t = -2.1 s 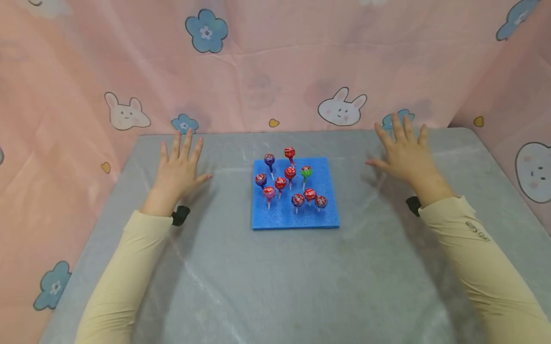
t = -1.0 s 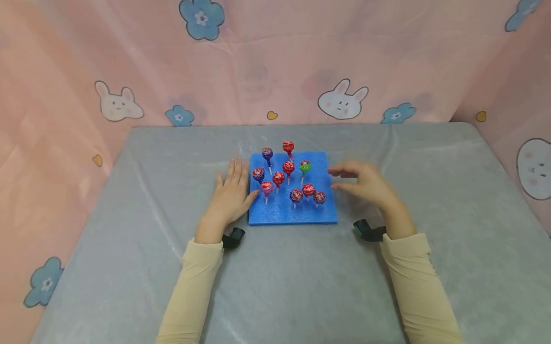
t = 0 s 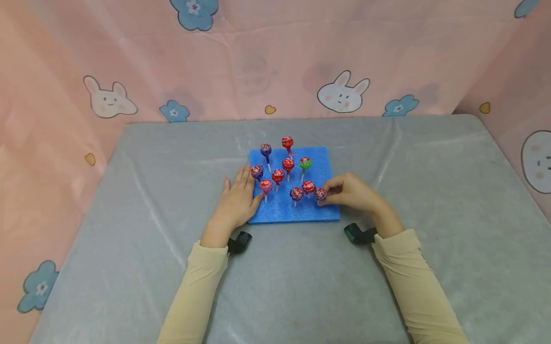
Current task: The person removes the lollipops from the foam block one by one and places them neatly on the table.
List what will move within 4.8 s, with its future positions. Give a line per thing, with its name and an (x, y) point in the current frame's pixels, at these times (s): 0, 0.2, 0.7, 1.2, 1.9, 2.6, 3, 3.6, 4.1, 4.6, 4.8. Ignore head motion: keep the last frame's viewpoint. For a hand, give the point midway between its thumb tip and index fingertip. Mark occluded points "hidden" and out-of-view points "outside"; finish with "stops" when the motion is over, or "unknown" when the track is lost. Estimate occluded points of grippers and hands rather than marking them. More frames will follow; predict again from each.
purple lollipop: (320, 194) (324, 189) (327, 175) (343, 156) (349, 160) (344, 160) stops
right hand: (329, 200) (328, 198) (331, 189) (344, 173) (358, 173) (356, 173) (354, 174) (357, 169) (352, 164) (331, 177) (325, 181)

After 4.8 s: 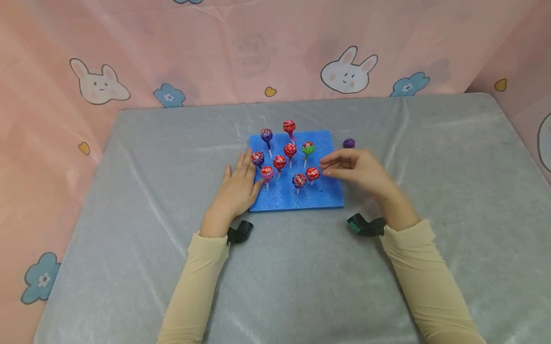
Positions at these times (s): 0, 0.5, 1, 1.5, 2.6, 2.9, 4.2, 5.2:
red lollipop: (313, 174) (312, 174) (312, 174) (314, 173) (328, 157) (336, 152) (372, 141) (363, 147)
right hand: (329, 168) (323, 176) (323, 176) (323, 175) (337, 160) (345, 156) (379, 140) (370, 147)

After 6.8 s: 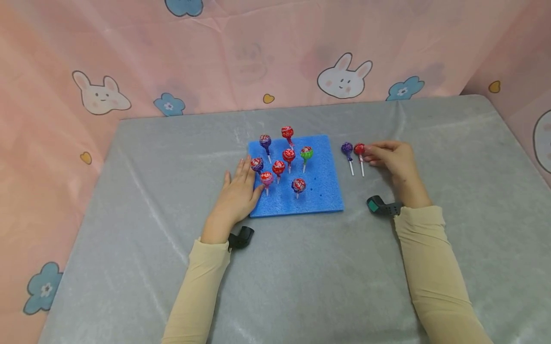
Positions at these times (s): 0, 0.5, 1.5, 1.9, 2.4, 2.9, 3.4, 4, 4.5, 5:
purple lollipop: (299, 185) (299, 185) (299, 185) (299, 185) (299, 185) (299, 185) (298, 186) (297, 184) (299, 177) (302, 172)
right hand: (371, 148) (371, 142) (342, 154) (329, 168) (318, 179) (310, 189) (308, 192) (308, 193) (309, 188) (311, 185)

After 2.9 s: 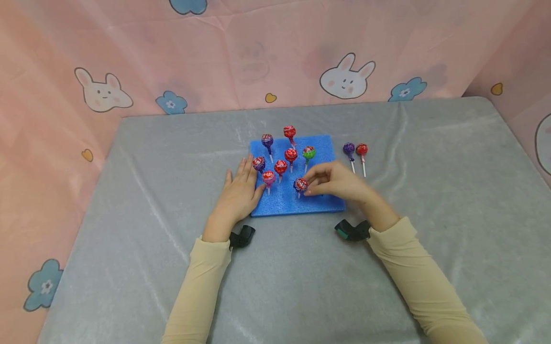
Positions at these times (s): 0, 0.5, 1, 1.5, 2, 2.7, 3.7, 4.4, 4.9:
purple lollipop: (300, 185) (300, 186) (299, 184) (301, 177) (304, 172) (318, 160) (374, 137) (378, 143) (376, 147)
right hand: (312, 188) (310, 192) (310, 192) (311, 187) (313, 185) (326, 175) (376, 151) (385, 155) (385, 157)

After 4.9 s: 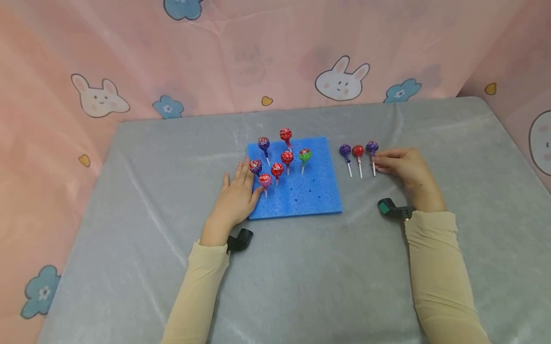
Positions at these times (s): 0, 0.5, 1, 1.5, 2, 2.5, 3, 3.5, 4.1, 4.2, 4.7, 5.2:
right hand: (381, 158) (377, 159) (378, 162) (384, 159) (384, 158) (383, 159) (383, 158) (383, 158) (384, 158) (384, 158) (376, 155) (337, 163)

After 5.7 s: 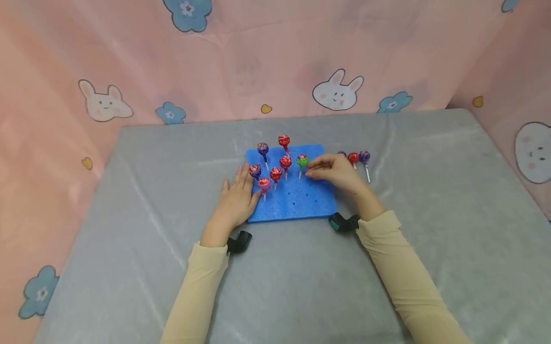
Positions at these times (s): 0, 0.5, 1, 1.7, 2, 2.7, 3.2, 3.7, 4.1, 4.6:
green lollipop: (303, 161) (301, 161) (301, 162) (308, 156) (309, 154) (335, 141) (373, 135) (382, 144) (380, 152) (379, 153)
right hand: (313, 171) (308, 173) (307, 173) (311, 168) (312, 166) (334, 155) (372, 148) (385, 157) (385, 163) (386, 163)

